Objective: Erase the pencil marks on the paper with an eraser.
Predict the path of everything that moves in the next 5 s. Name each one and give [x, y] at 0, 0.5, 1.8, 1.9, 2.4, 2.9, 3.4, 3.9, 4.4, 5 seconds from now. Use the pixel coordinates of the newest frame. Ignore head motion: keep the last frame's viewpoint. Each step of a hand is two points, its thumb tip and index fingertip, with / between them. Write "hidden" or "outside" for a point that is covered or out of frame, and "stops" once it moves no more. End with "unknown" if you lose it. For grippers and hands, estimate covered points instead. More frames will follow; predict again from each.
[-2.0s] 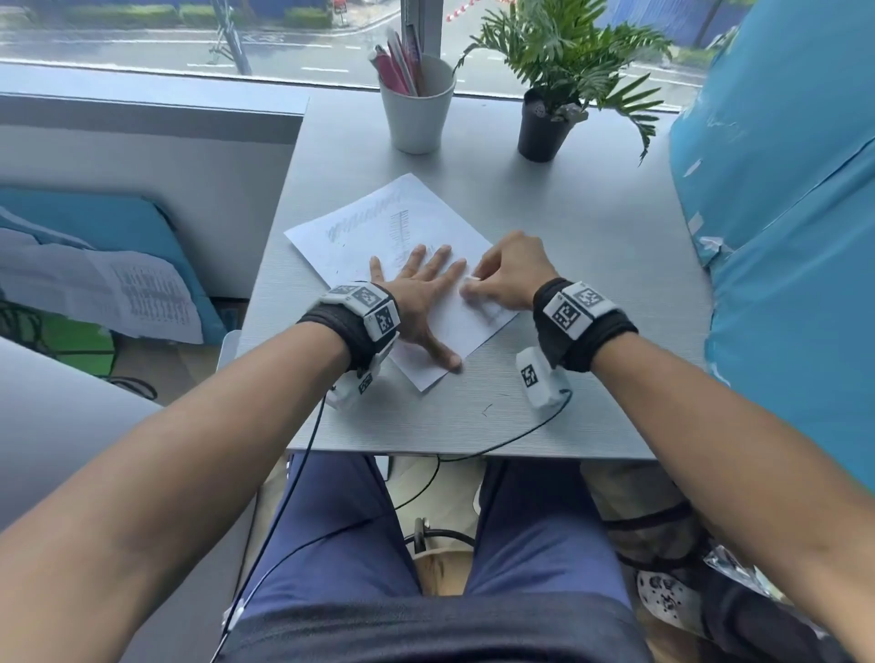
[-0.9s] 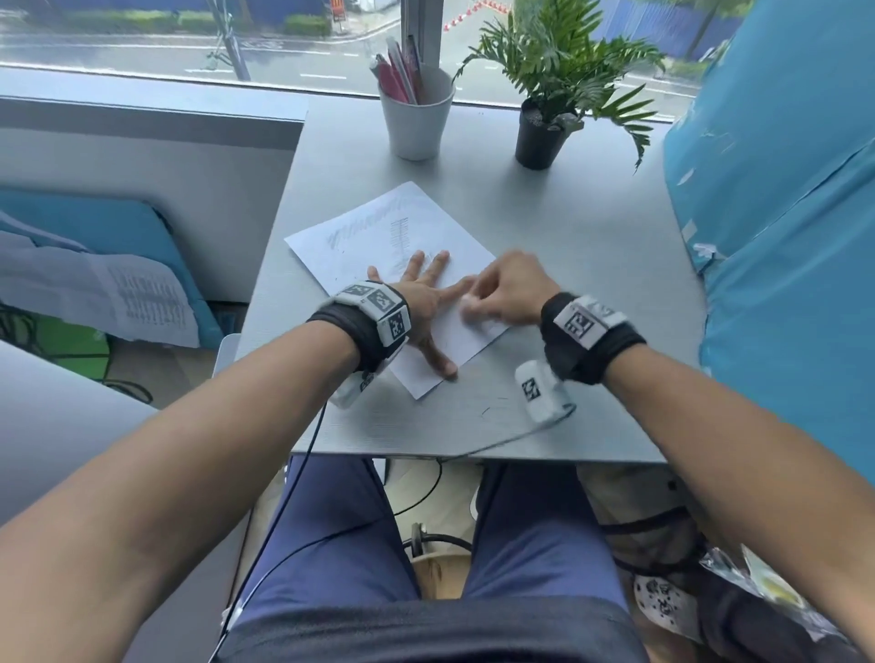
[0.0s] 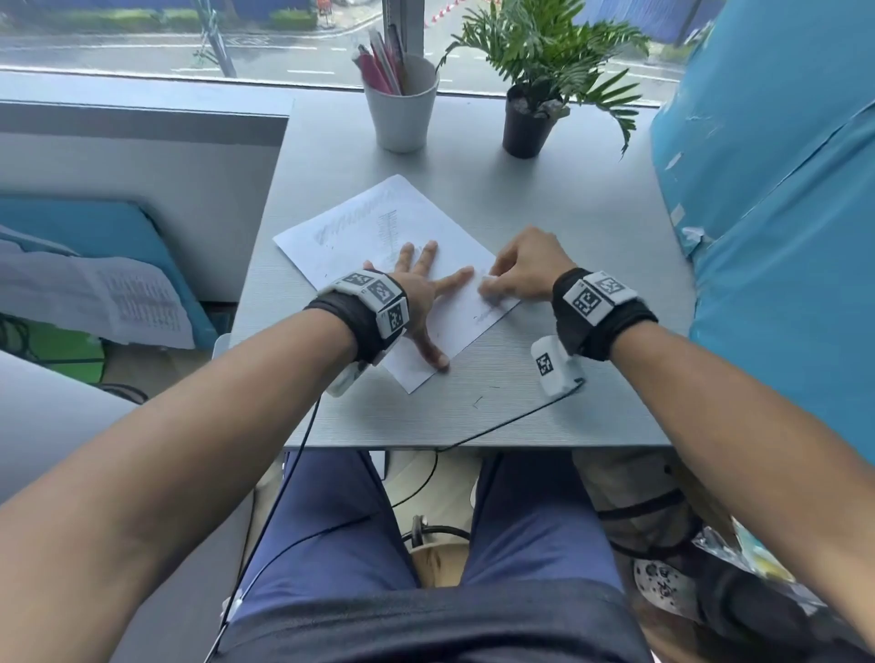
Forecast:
small white eraser: [488, 280] [483, 283] [493, 279] [486, 292] [495, 288] [483, 308] [469, 328] [503, 290] stops
left hand: [446, 376]/[470, 267] [443, 378]/[468, 270] [459, 362]/[486, 267] [459, 364]/[486, 269] [457, 368]/[487, 270] [451, 375]/[489, 273] [448, 379]/[489, 276] [442, 379]/[492, 282] stops
right hand: [480, 289]/[488, 285] [477, 297]/[487, 291] [484, 289]/[489, 286] [480, 302]/[482, 299] [487, 298]/[492, 292] [479, 318]/[485, 316] [469, 337]/[474, 336] [496, 302]/[500, 298] [497, 304]/[501, 300] [502, 303]/[507, 301]

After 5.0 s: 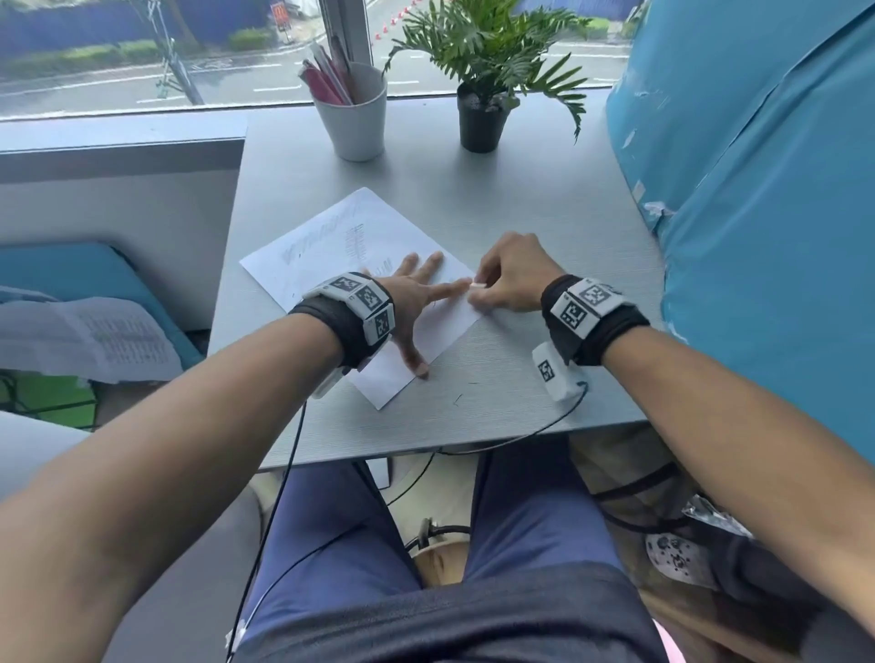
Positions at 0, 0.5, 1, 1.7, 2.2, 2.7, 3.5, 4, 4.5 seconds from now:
small white eraser: [477, 286] [469, 287] [483, 288] [471, 293] [459, 319] [447, 301] [446, 299] stops
left hand: [419, 384]/[464, 281] [431, 377]/[464, 287] [447, 362]/[460, 275] [443, 363]/[459, 276] [414, 357]/[452, 298] [438, 370]/[441, 288] stops
right hand: [472, 298]/[477, 296] [467, 297]/[473, 295] [478, 295]/[486, 295] [468, 304]/[476, 307] [453, 329]/[459, 329] [438, 312]/[449, 306] stops

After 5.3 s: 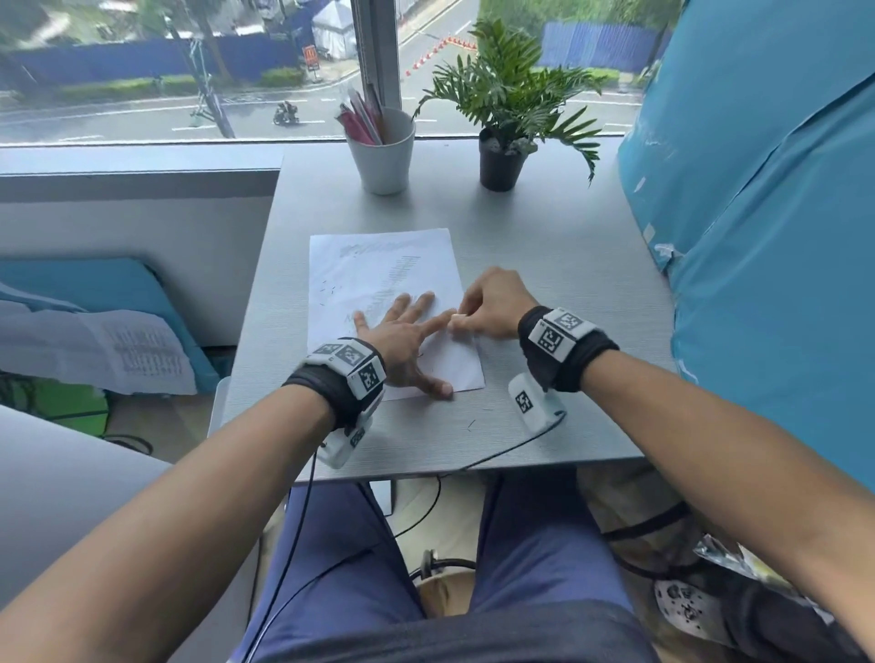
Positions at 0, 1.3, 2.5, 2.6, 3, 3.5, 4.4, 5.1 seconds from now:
white paper sheet with pencil marks: [388, 310] [388, 310] [388, 310] [388, 310] [388, 310] [389, 294] [407, 302] [414, 315]
small white eraser: [458, 319] [454, 302] [449, 292] [448, 292] [450, 298] [445, 321] [461, 323] [480, 324]
left hand: [454, 397]/[453, 310] [445, 397]/[445, 303] [418, 387]/[405, 319] [434, 418]/[427, 341] [405, 383]/[409, 325] [442, 393]/[437, 330] [391, 379]/[331, 327] [413, 356]/[379, 297]
right hand: [447, 329]/[458, 324] [444, 310]/[453, 304] [448, 301]/[457, 294] [447, 301]/[455, 292] [449, 305]/[454, 299] [442, 328]/[445, 317] [464, 331]/[466, 325] [493, 326]/[480, 321]

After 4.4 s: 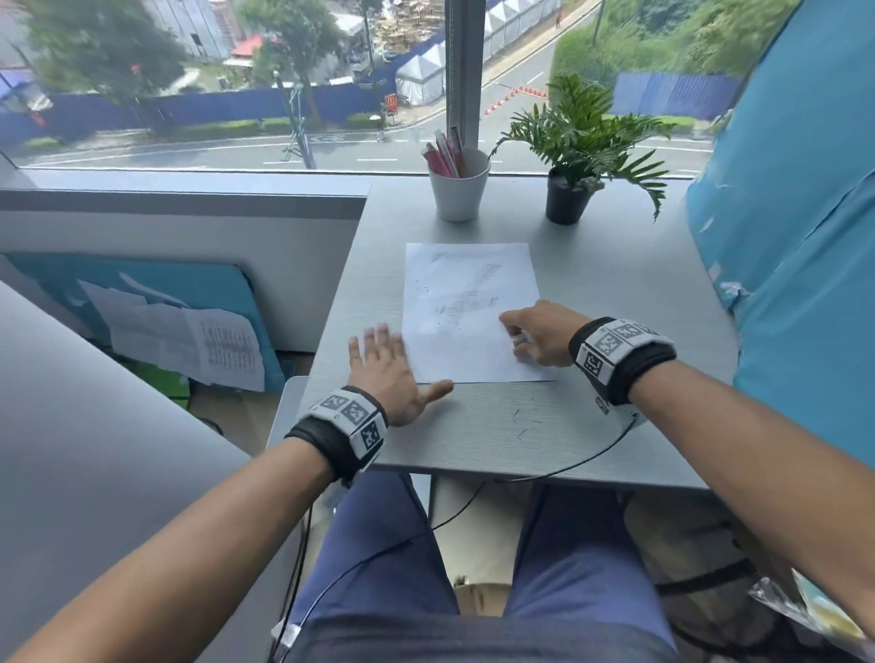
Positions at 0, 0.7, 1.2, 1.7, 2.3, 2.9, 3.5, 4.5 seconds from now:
white paper sheet with pencil marks: [474, 310] [478, 324] [479, 325] [489, 319] [479, 315] [467, 330] [472, 340] [471, 342]
small white eraser: [518, 339] [537, 342] [535, 341] [514, 340] [533, 327] [539, 318] [505, 305] [518, 294]
left hand: [450, 383]/[400, 332] [472, 364]/[445, 309] [448, 340]/[428, 294] [456, 343]/[442, 300] [497, 367]/[503, 332] [505, 345]/[508, 307] [493, 359]/[499, 292] [492, 368]/[499, 296]
right hand: [521, 347]/[523, 341] [549, 345]/[537, 339] [537, 343]/[537, 339] [515, 346]/[518, 341] [538, 335]/[532, 339] [535, 322]/[535, 322] [503, 307]/[508, 310] [515, 301]/[521, 303]

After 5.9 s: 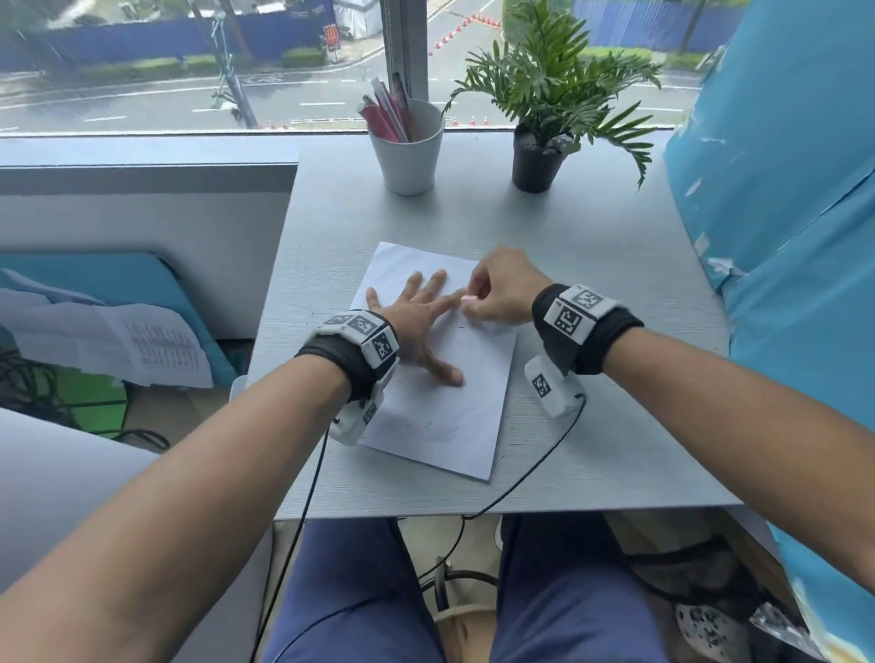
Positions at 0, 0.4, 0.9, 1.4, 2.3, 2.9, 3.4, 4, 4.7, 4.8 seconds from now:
small white eraser: [469, 299] [457, 322] [461, 306] [474, 279] [464, 287] [453, 297] [472, 290] [471, 340] [485, 312] [483, 302]
left hand: [461, 386]/[464, 289] [462, 386]/[459, 285] [461, 386]/[453, 281] [459, 389]/[454, 282] [459, 389]/[453, 283] [463, 391]/[444, 281] [462, 391]/[458, 284] [462, 393]/[470, 290] [471, 362]/[431, 283] [449, 361]/[413, 295]
right hand: [466, 308]/[474, 311] [461, 332]/[470, 332] [463, 315]/[473, 315] [471, 287]/[479, 288] [459, 296]/[468, 297] [452, 309]/[462, 311] [468, 302]/[477, 299] [472, 342]/[478, 344] [486, 319]/[490, 320] [482, 310]/[485, 311]

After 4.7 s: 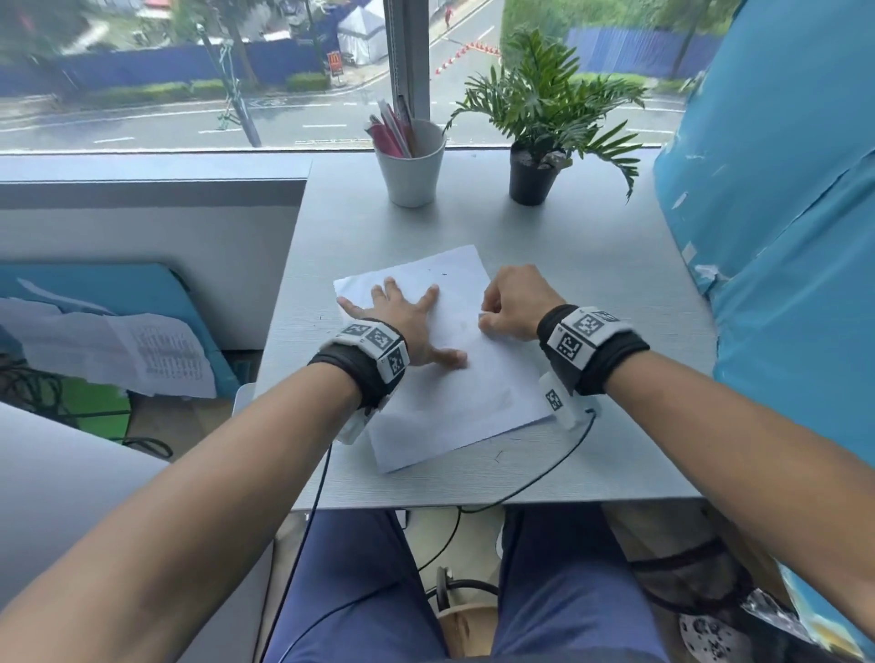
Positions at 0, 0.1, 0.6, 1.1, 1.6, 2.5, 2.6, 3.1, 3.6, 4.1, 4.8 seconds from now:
white paper sheet with pencil marks: [437, 354] [443, 356] [459, 361] stops
small white eraser: [484, 314] [482, 305] [465, 293] [450, 296] [442, 341] [448, 366] [451, 321] [455, 295] [451, 322] [452, 364] [456, 342]
left hand: [471, 361]/[433, 287] [451, 360]/[416, 299] [429, 403]/[435, 295] [429, 406]/[435, 292] [431, 408]/[435, 289] [427, 417]/[439, 292] [427, 418]/[441, 291] [425, 417]/[440, 293] [425, 420]/[441, 293] [422, 423]/[441, 294] [458, 408]/[443, 292]
right hand: [486, 320]/[489, 322] [482, 313]/[484, 313] [463, 300]/[468, 299] [451, 303]/[460, 307] [446, 347]/[452, 351] [452, 374]/[457, 375] [452, 327]/[459, 330] [454, 302]/[461, 302] [452, 329]/[458, 333] [450, 369]/[454, 368] [458, 350]/[463, 348]

